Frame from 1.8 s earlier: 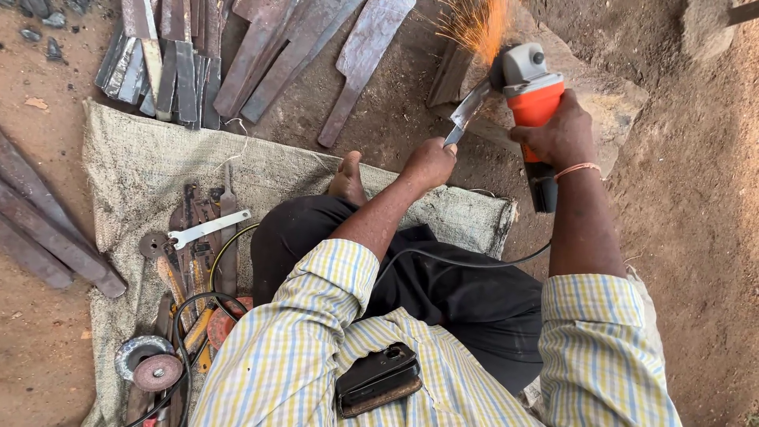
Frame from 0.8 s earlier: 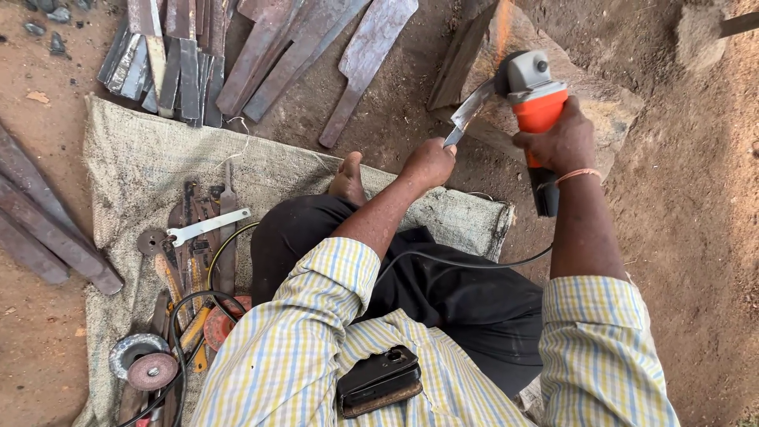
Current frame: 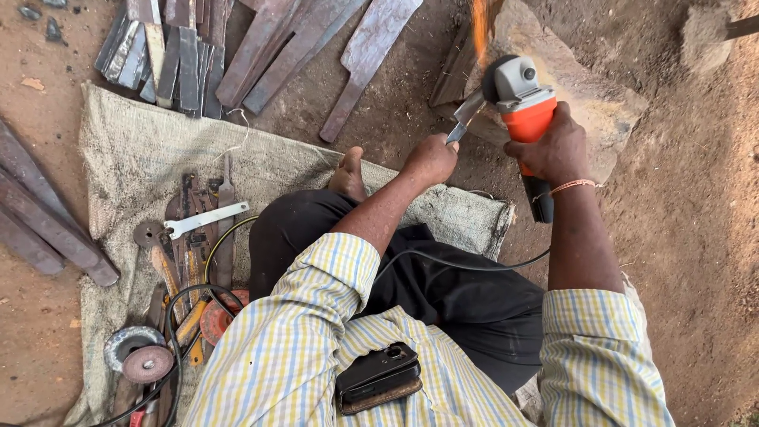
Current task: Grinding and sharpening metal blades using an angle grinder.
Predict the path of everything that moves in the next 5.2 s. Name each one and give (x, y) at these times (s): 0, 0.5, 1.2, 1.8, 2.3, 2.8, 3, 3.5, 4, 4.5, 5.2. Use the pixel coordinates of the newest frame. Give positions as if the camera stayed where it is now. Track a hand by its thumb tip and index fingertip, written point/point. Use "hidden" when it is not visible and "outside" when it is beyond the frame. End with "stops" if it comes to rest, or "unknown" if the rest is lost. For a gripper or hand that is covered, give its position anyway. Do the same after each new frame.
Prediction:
orange angle grinder: (529, 125) (531, 121) (516, 132) (506, 142) (505, 142) (510, 136) (502, 140) (507, 136) (519, 129) (531, 118) (517, 135)
small pointed knife blade: (468, 109) (467, 109) (461, 116) (459, 125) (457, 127) (460, 124) (455, 128) (457, 125) (461, 112) (466, 106) (460, 113)
right hand: (509, 148)/(549, 114) (512, 146)/(549, 115) (499, 159)/(537, 123) (492, 167)/(527, 128) (491, 170)/(525, 131) (493, 164)/(527, 123) (491, 167)/(524, 123) (496, 162)/(529, 122) (501, 159)/(536, 115) (512, 143)/(547, 108) (506, 158)/(538, 119)

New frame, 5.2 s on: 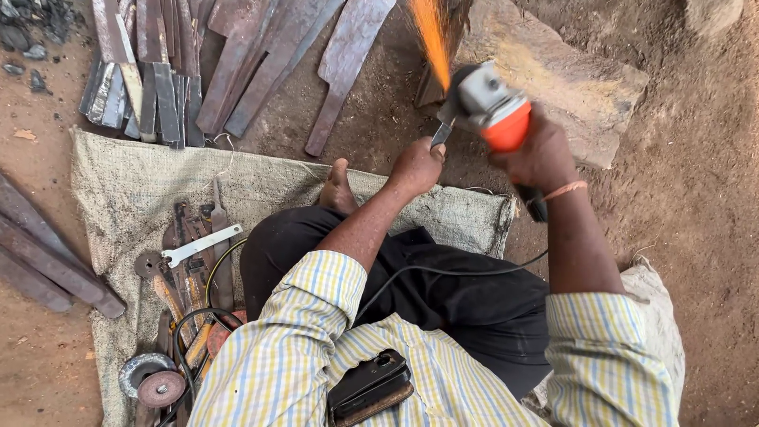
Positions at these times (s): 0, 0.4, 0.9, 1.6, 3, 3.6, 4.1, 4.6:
orange angle grinder: (505, 130) (501, 132) (506, 123) (493, 133) (514, 162) (534, 142) (514, 153) (537, 143)
left hand: (443, 148)/(439, 156) (442, 147)/(438, 155) (442, 146)/(433, 151) (440, 147)/(434, 152) (405, 135)/(401, 116) (405, 134)/(401, 127) stops
right hand: (496, 155)/(526, 112) (493, 159)/(521, 113) (492, 154)/(524, 107) (485, 160)/(519, 112) (504, 191)/(534, 149) (519, 172)/(555, 133) (507, 183)/(540, 134) (527, 169)/(559, 129)

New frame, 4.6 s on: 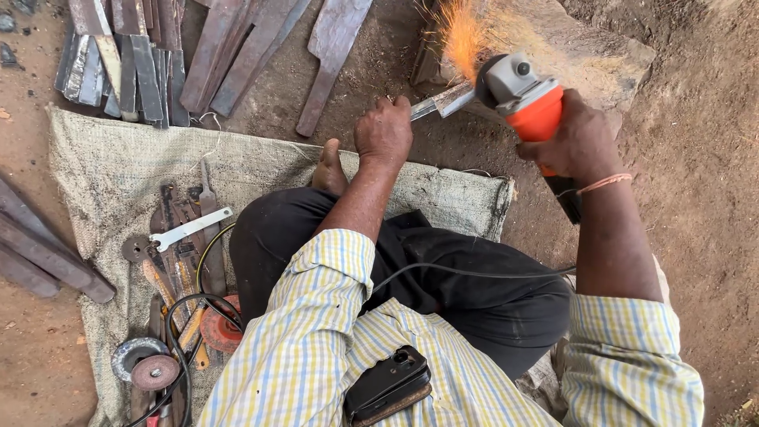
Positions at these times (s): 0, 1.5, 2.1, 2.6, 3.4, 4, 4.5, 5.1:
orange angle grinder: (537, 121) (575, 118) (498, 135) (571, 97) (543, 98) (532, 78) (509, 90) (518, 87)
small pointed knife blade: (452, 100) (458, 85) (436, 97) (461, 94) (448, 74) (450, 80) (444, 84) (443, 88)
left hand: (398, 114)/(393, 109) (405, 126)/(407, 122) (394, 108)/(393, 79) (400, 112)/(398, 109) (443, 126)/(436, 152) (444, 129)/(438, 154) (444, 128)/(434, 153) (442, 131)/(429, 151)
right hand: (526, 148)/(561, 107) (546, 141)/(587, 105) (491, 166)/(525, 117) (548, 127)/(592, 89) (517, 123)/(557, 93) (510, 105)/(548, 64) (494, 121)/(532, 81) (497, 119)/(532, 71)

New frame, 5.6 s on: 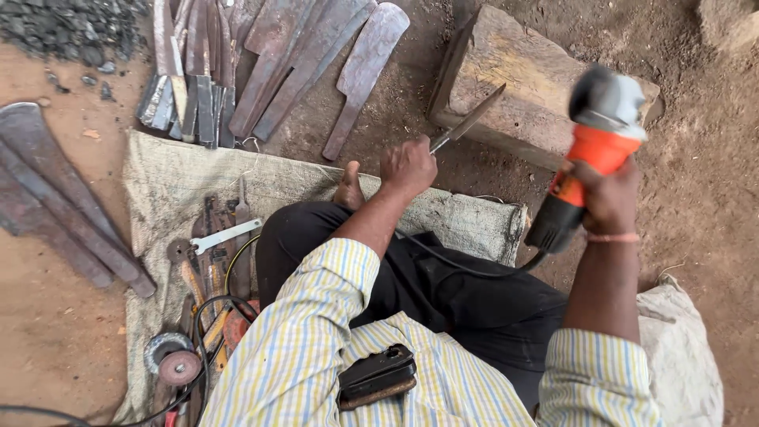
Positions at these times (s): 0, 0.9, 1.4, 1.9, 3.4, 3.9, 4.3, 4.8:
orange angle grinder: (596, 152) hidden hidden (580, 205) (616, 233) (616, 232) (613, 233) (627, 232)
small pointed knife blade: (467, 120) (151, 203) outside (106, 308) stops
broad cleaver blade: (366, 65) (366, 65) (366, 65) (366, 65) (473, 53) (494, 120) (500, 124) (515, 129)
left hand: (429, 155)/(423, 154) (182, 227)/(155, 232) (70, 296)/(15, 332) (228, 190)/(205, 182) (424, 165)/(413, 147) (437, 179)/(434, 171) (438, 180)/(431, 172) (432, 163)/(430, 153)

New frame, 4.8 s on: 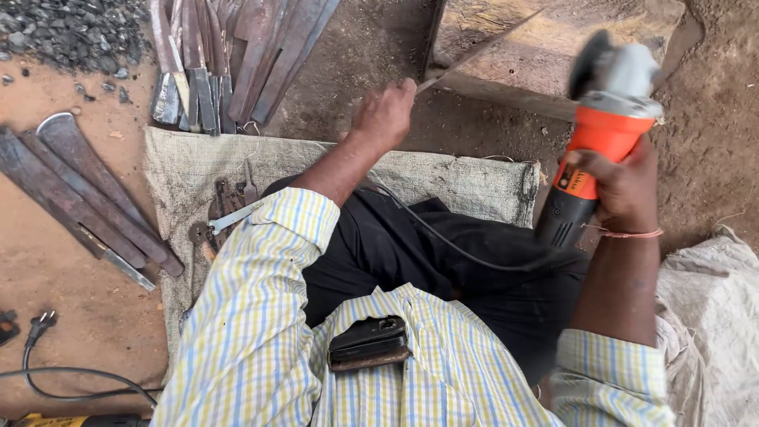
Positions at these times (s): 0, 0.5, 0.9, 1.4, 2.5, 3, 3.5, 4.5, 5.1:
orange angle grinder: (602, 138) (517, 123) (515, 120) (565, 89) (620, 106) (584, 98) (583, 94) (582, 93) (597, 85)
broad cleaver blade: (482, 50) (496, 42) (496, 38) (480, 49) (475, 61) stops
left hand: (403, 103)/(402, 94) (415, 102)/(414, 88) (414, 104)/(413, 89) (414, 103)/(412, 89) (395, 88)/(391, 77) (384, 84)/(380, 67) (388, 81)/(383, 67) stops
right hand: (578, 154)/(595, 114) (492, 154)/(535, 113) (491, 152)/(534, 108) (531, 122)/(581, 80) (589, 128)/(626, 92) (560, 122)/(600, 88) (555, 121)/(601, 83) (562, 120)/(607, 80) (567, 114)/(614, 74)

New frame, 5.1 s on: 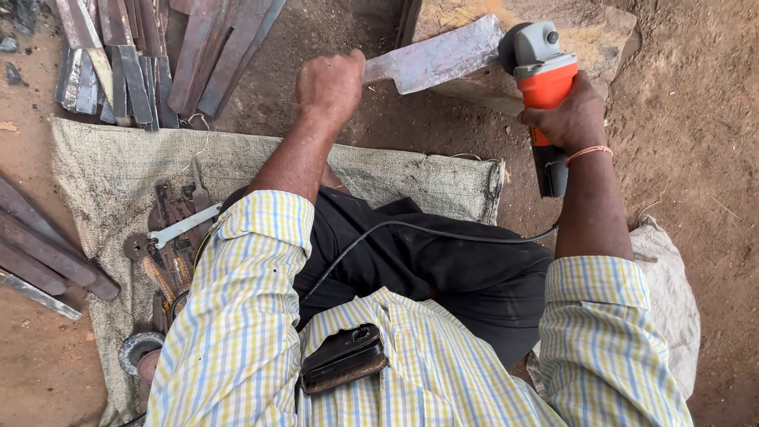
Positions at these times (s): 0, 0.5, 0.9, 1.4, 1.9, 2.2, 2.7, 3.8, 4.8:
orange angle grinder: (547, 94) (541, 88) (536, 87) (538, 90) (537, 89) (535, 92) (535, 90) (529, 89) (538, 86)
right hand: (522, 120)/(560, 84) (512, 117)/(553, 79) (509, 117)/(550, 78) (512, 119)/(554, 82) (514, 119)/(555, 83) (513, 121)/(553, 82) (511, 120)/(553, 83) (506, 120)/(547, 81) (512, 115)/(553, 82)

